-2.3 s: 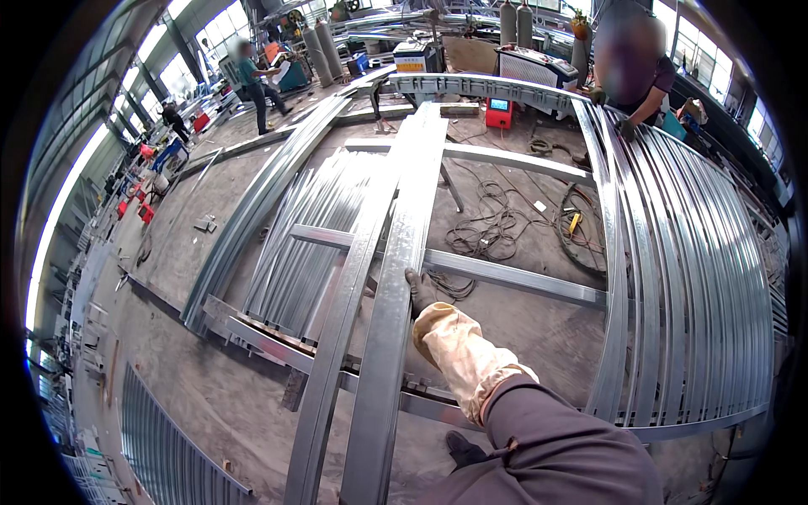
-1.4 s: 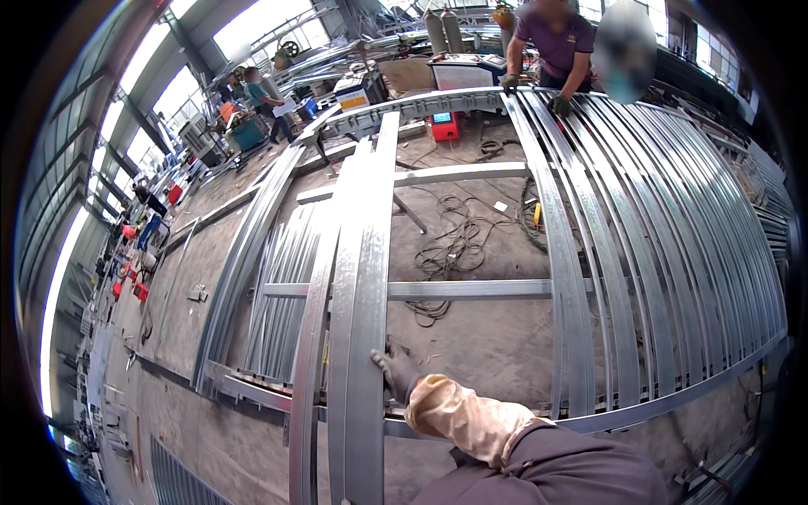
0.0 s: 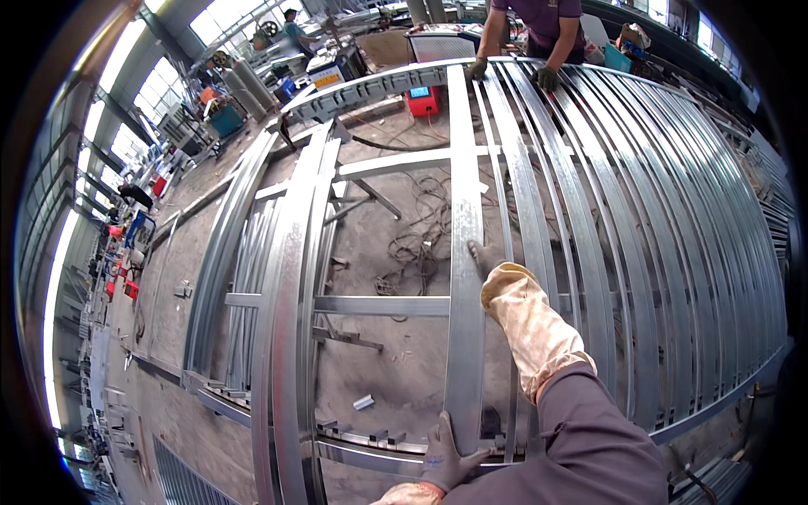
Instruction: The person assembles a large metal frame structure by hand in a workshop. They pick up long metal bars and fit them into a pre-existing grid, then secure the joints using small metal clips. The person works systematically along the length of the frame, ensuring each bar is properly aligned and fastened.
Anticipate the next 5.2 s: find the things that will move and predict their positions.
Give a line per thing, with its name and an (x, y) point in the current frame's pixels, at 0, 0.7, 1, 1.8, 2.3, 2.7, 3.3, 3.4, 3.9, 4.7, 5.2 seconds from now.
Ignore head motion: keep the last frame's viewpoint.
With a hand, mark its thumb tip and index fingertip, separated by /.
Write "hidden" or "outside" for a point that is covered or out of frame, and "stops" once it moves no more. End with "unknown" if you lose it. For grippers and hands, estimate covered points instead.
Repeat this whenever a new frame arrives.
long galvanized rectangular steel tube: (466, 246) (477, 315) (485, 310) (483, 314) (472, 320) (460, 323) (482, 322) (488, 320) (493, 320) (482, 332) (471, 300)
left hand: (487, 454)/(440, 414) (426, 468)/(415, 443) (418, 481)/(410, 459) (432, 487)/(424, 462) (430, 483)/(423, 462) (427, 483)/(420, 463) (435, 490)/(428, 467) (435, 490)/(429, 468) (424, 428)/(418, 413) (476, 407)/(474, 398) (468, 413)/(461, 396)
right hand: (473, 242)/(471, 250) (470, 368)/(488, 356) (475, 362)/(490, 355) (470, 359)/(493, 353) (466, 358)/(484, 358) (462, 358)/(485, 361) (475, 359)/(486, 363) (476, 359)/(487, 365) (478, 359)/(484, 367) (479, 351)/(488, 364) (476, 358)/(493, 349)

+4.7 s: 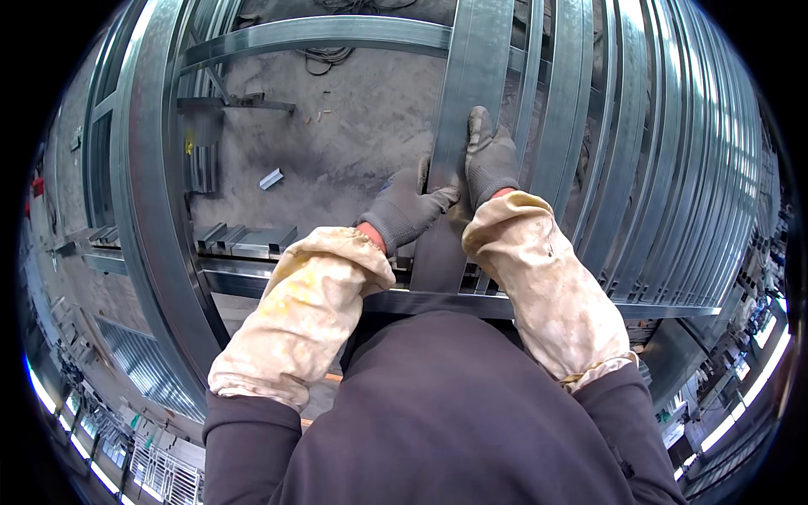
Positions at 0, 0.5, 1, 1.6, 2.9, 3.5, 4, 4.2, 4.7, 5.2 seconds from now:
long galvanized rectangular steel tube: (475, 82) (474, 32) outside outside stops
long galvanized rectangular steel tube: hidden (212, 45) outside (230, 38) outside (375, 47) outside outside stops
long galvanized rectangular steel tube: hidden hidden hidden hidden hidden (157, 171) (157, 171) (158, 149) (162, 150) (157, 143)
left hand: (452, 192)/(447, 175) (437, 200)/(428, 168) (286, 281)/(229, 253) (274, 334)/(256, 324) (378, 241)/(301, 207) (314, 292)/(267, 266) (259, 371)/(210, 374) (263, 387)/(215, 380) (234, 379)/(195, 374) (240, 368)/(210, 369)
right hand: (476, 105)/(475, 130) (469, 114)/(491, 111) (463, 115)/(491, 108) (228, 193)/(257, 171) outside outside outside (186, 163)/(213, 133) (144, 188)/(172, 159) (161, 182)/(168, 174)

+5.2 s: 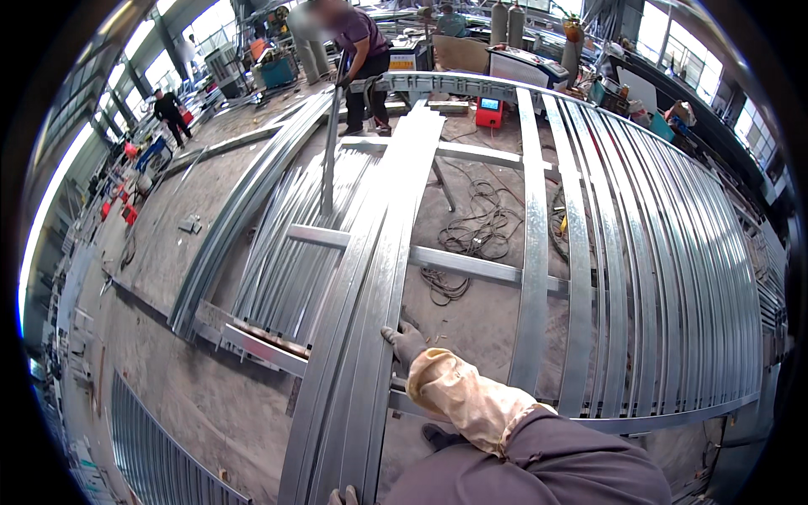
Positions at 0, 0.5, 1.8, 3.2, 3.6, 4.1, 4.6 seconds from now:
long galvanized rectangular steel tube: (385, 297) (454, 240) (481, 319) (501, 215) stops
long galvanized rectangular steel tube: hidden hidden (363, 336) (382, 284) (392, 251) (448, 211) (444, 231)
left hand: (362, 500)/(340, 487) (412, 452)/(385, 417) (445, 420)/(412, 387) (358, 476)/(316, 445) (361, 441)/(319, 408) (421, 408)/(384, 371) (433, 392)/(396, 361)
right hand: (386, 325)/(386, 323) (470, 221)/(472, 220) (481, 310)/(483, 316) (385, 320)/(394, 323) (383, 293)/(382, 299) (451, 205)/(452, 208) (445, 219)/(453, 222)

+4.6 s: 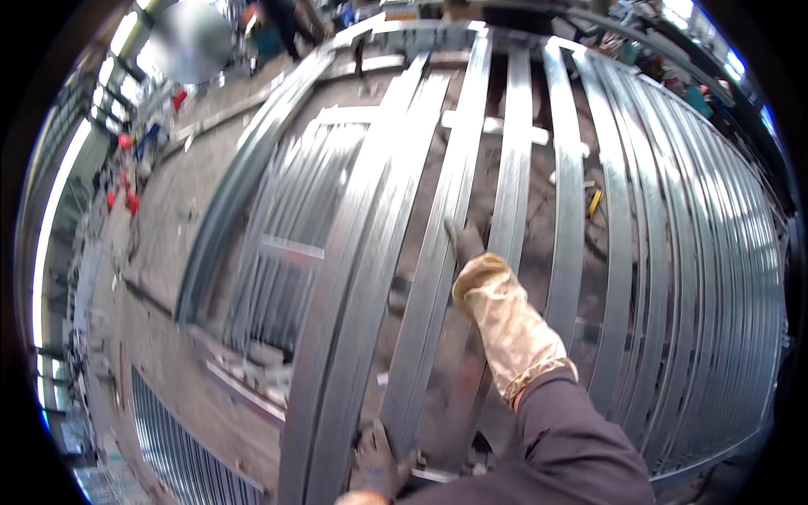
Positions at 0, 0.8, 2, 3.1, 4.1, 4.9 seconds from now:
long galvanized rectangular steel tube: (437, 246) (423, 320) hidden hidden hidden hidden
long galvanized rectangular steel tube: (337, 265) (337, 265) (334, 347) (331, 242) (340, 256) (282, 272)
left hand: (416, 457)/(374, 427) (346, 502)/(298, 483) (305, 504)/(275, 491) (296, 466)/(260, 436) (291, 394)/(261, 365) (249, 375)/(222, 377)
right hand: (438, 227)/(451, 226) (418, 317)/(436, 318) (357, 353)/(373, 324) (318, 211)/(332, 211) (309, 243)/(321, 243) (259, 256)/(280, 269)

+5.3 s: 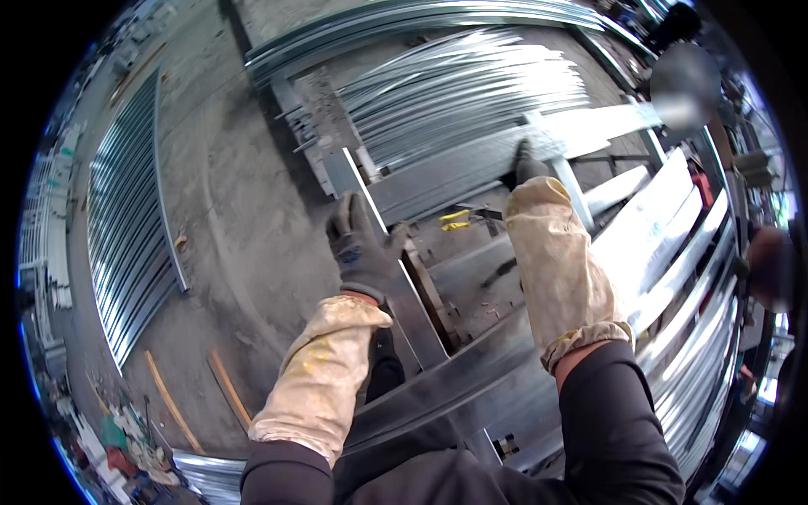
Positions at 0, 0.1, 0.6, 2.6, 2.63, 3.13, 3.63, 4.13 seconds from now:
long galvanized rectangular steel tube: (505, 157) (516, 138) stops
long galvanized rectangular steel tube: hidden hidden (629, 290) (589, 253) (578, 254) (533, 227) (704, 223) (704, 223)
left hand: (392, 232)/(352, 198) (390, 252)/(354, 214) (332, 430)/(322, 417) (468, 338)/(468, 272) (470, 333)/(473, 268) (433, 315)/(375, 269) (392, 380)/(378, 340) (350, 468)/(343, 433)
right hand: (518, 139)/(512, 164) (530, 155)/(530, 164) (572, 286)/(579, 274) (583, 218)/(565, 224) (577, 227)/(557, 233) (562, 206)/(545, 230) (579, 234)/(591, 228) (567, 340)/(568, 336)

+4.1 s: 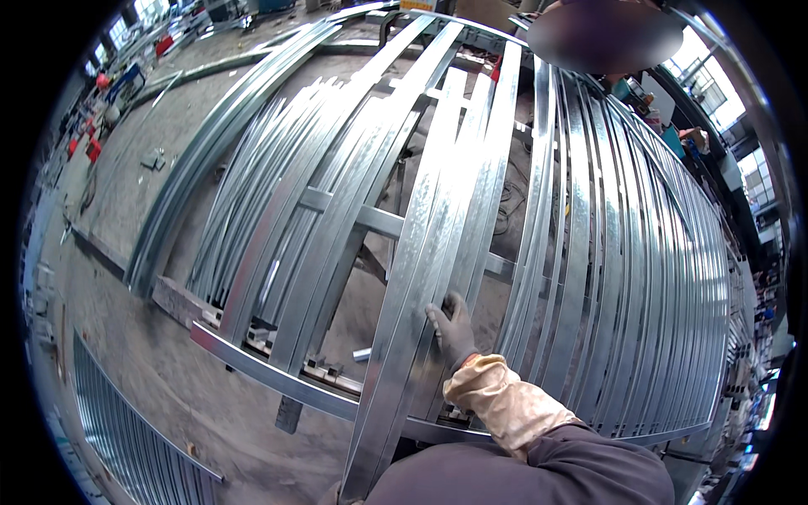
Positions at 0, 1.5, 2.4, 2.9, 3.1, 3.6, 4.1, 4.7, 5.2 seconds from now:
long galvanized rectangular steel tube: (427, 284) (345, 226) (425, 191) (456, 172) (439, 175) (400, 265) (402, 274) (398, 257) (394, 258)
long galvanized rectangular steel tube: (404, 278) (321, 228) (382, 155) (382, 155) (382, 155) (382, 155) (307, 309) (315, 299) (322, 289)
left hand: outside/(345, 486) (320, 500)/(294, 476) (375, 455)/(329, 420) (398, 403)/(361, 364) (397, 400)/(355, 366) (385, 397)/(358, 360) (339, 463)/(289, 435) (336, 455)/(286, 427) (332, 455)/(279, 434)
right hand: (429, 304)/(435, 298) (324, 284)/(335, 283) (431, 154)/(435, 174) (462, 142)/(459, 158) (444, 145)/(443, 159) (388, 290)/(396, 299) (389, 279)/(405, 299) (387, 277)/(398, 301) (385, 298)/(410, 281)

